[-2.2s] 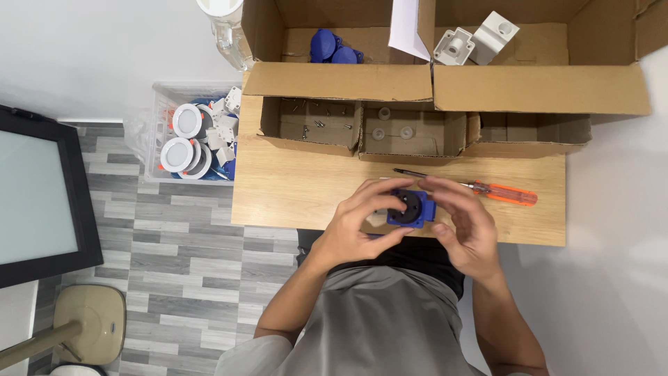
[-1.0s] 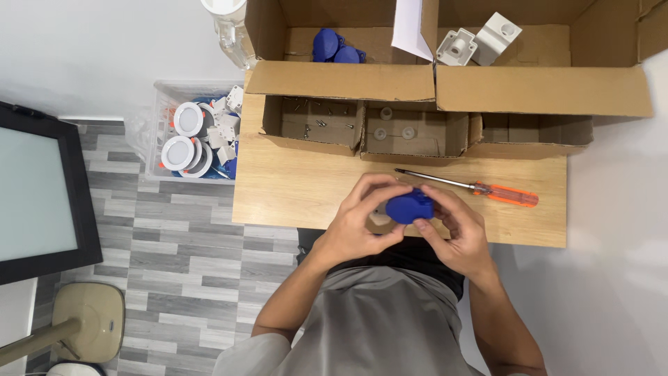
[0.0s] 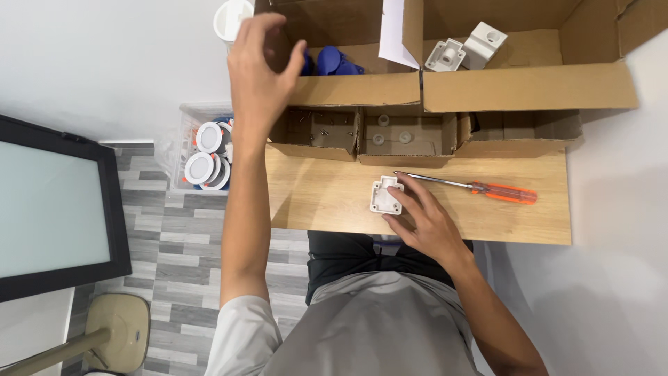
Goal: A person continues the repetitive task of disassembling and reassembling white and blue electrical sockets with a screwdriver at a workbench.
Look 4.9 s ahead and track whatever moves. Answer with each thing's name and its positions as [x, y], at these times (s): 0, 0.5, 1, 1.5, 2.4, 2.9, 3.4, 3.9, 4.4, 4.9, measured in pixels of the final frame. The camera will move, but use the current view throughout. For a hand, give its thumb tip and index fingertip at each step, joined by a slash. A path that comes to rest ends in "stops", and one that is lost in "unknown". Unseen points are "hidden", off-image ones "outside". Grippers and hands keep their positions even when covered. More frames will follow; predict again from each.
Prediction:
left hand: [299, 43]/[285, 21] [387, 211]/[374, 180] [389, 222]/[380, 178] [387, 222]/[384, 176] [390, 227]/[395, 193] [393, 227]/[390, 182] [395, 218]/[393, 189] [396, 226]/[385, 177] [393, 225]/[396, 191] [387, 219]/[393, 183]
right hand: [387, 214]/[390, 190] [384, 219]/[399, 183] [388, 224]/[405, 179] [392, 219]/[409, 180] [395, 234]/[412, 185] [389, 229]/[407, 200] [410, 210]/[412, 173] [388, 222]/[400, 187] [403, 215]/[406, 178] [397, 234]/[398, 195]

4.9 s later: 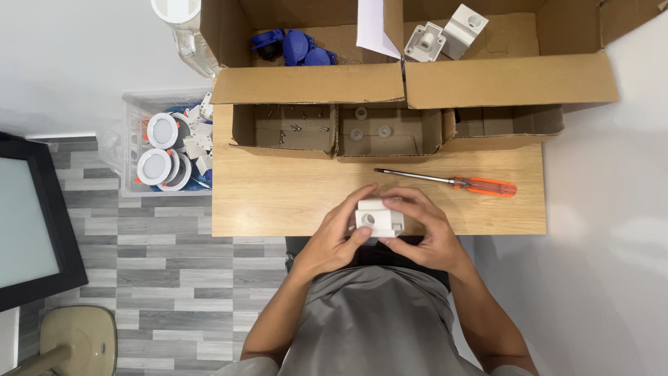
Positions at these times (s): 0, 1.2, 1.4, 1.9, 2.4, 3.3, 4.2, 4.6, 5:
empty white socket housing: [379, 218] [383, 211] [384, 210] [381, 213] [384, 219] [555, 41] hidden hidden [464, 114]
white socket with blue cover: hidden hidden hidden hidden hidden hidden hidden [310, 138] [250, 151]
left hand: [373, 228]/[375, 186] [383, 236]/[373, 191] [385, 234]/[373, 189] [381, 226]/[375, 186] [371, 224]/[370, 182] [371, 232]/[372, 225] [308, 115]/[300, 106] [322, 139]/[310, 128] [259, 152]/[241, 150]
right hand: [383, 240]/[383, 200] [391, 225]/[390, 183] [387, 227]/[387, 187] [385, 233]/[393, 177] [388, 244]/[387, 198] [556, 52]/[600, 5] [577, 280]/[586, 277] [446, 271]/[448, 267] [400, 261]/[401, 254]

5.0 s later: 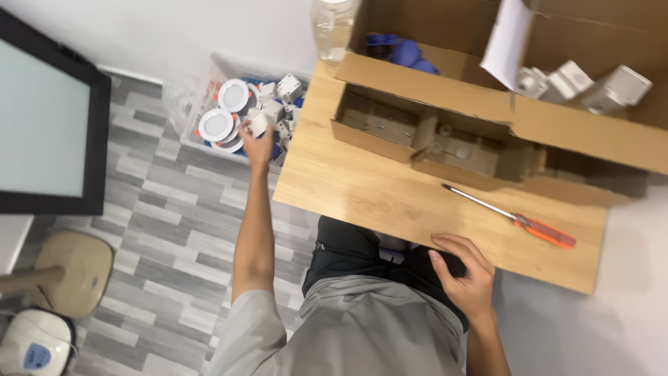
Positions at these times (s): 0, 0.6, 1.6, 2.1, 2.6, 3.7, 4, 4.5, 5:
white socket with blue cover: [260, 124] [264, 196] [402, 235] [401, 234] [406, 235] [401, 237] [403, 233] [400, 242] [406, 238]
small white threaded cap: hidden hidden [393, 235] [392, 235] hidden [393, 237] [392, 238] [392, 240] [397, 219]
left hand: [270, 126]/[250, 123] [283, 201]/[249, 175] [394, 235]/[404, 221] [408, 240]/[392, 229] [397, 238]/[411, 229] [418, 245]/[406, 220] [386, 242]/[413, 245] [415, 256]/[407, 222] [395, 239]/[407, 239]
right hand: [433, 252]/[434, 244] [414, 247]/[413, 237] [400, 241]/[404, 211] stops

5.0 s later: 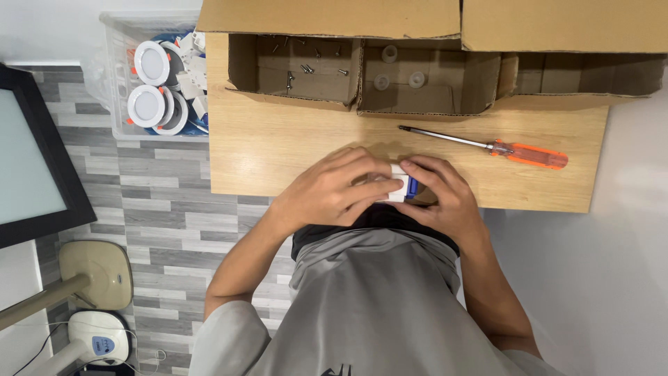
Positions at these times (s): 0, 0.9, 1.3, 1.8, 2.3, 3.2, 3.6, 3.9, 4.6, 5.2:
white socket with blue cover: [397, 183] [392, 185] [394, 185] [389, 183] [383, 165] stops
small white threaded cap: [388, 159] [401, 102] [455, 61] stops
orange-handled screwdriver: [492, 146] [492, 146] [492, 146] [500, 164] [508, 201] [492, 199] stops
left hand: [386, 188]/[400, 188] [406, 111]/[407, 107] [395, 167]/[388, 154] [407, 208]/[405, 168] [401, 185]/[396, 152] [398, 183]/[397, 151] stops
right hand: [389, 194]/[401, 161] [391, 195]/[402, 162] [496, 168]/[520, 151] [517, 180]/[538, 168] [556, 210]/[562, 200] [535, 205]/[535, 199] [520, 223]/[540, 208] [529, 203]/[522, 200] [529, 195]/[520, 199] [535, 189]/[518, 194]

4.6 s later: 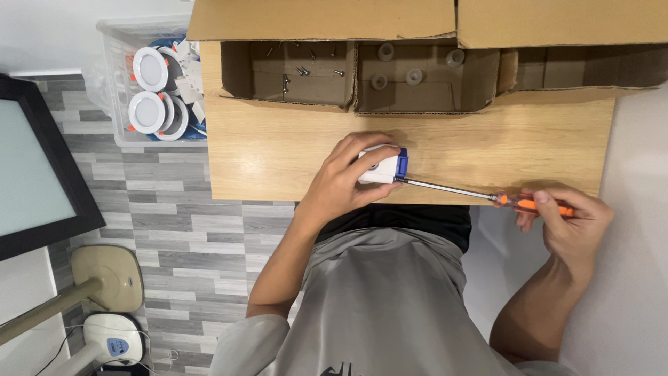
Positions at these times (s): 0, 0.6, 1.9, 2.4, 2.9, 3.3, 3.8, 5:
right hand: [537, 190]/[528, 195] [543, 184]/[525, 189] [523, 220]/[546, 208] [529, 211]/[540, 199] [548, 188]/[525, 204] [534, 216]/[544, 204] [542, 202]/[533, 197] [535, 222]/[551, 228]

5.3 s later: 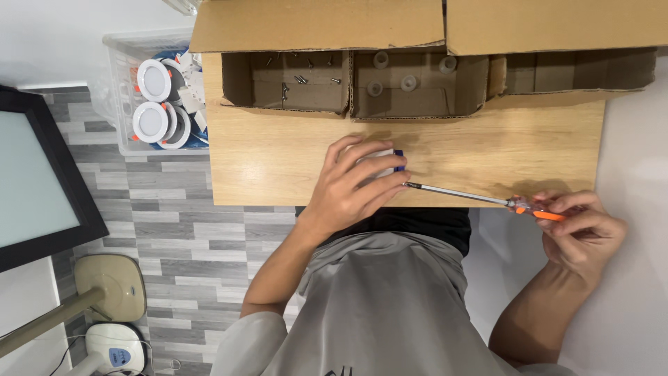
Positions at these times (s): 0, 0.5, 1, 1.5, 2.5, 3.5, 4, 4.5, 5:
white socket with blue cover: [384, 163] [381, 168] [382, 169] [383, 171] stops
orange-handled screwdriver: [511, 204] [531, 199] [525, 193] [515, 195] [493, 199] stops
small metal screw: [404, 184] [321, 100] hidden hidden hidden hidden hidden hidden hidden
left hand: [407, 182]/[406, 176] [330, 105]/[318, 92] [404, 193]/[394, 146] [398, 186]/[398, 166] [402, 193]/[398, 167] [399, 189]/[398, 169] stops
right hand: [540, 225]/[555, 232] [569, 218]/[588, 207] [589, 206]/[589, 195] [578, 207]/[580, 196] [543, 197]/[536, 199] [542, 188]/[521, 190] [523, 217]/[538, 211] [531, 207]/[533, 196] [540, 188]/[521, 191]

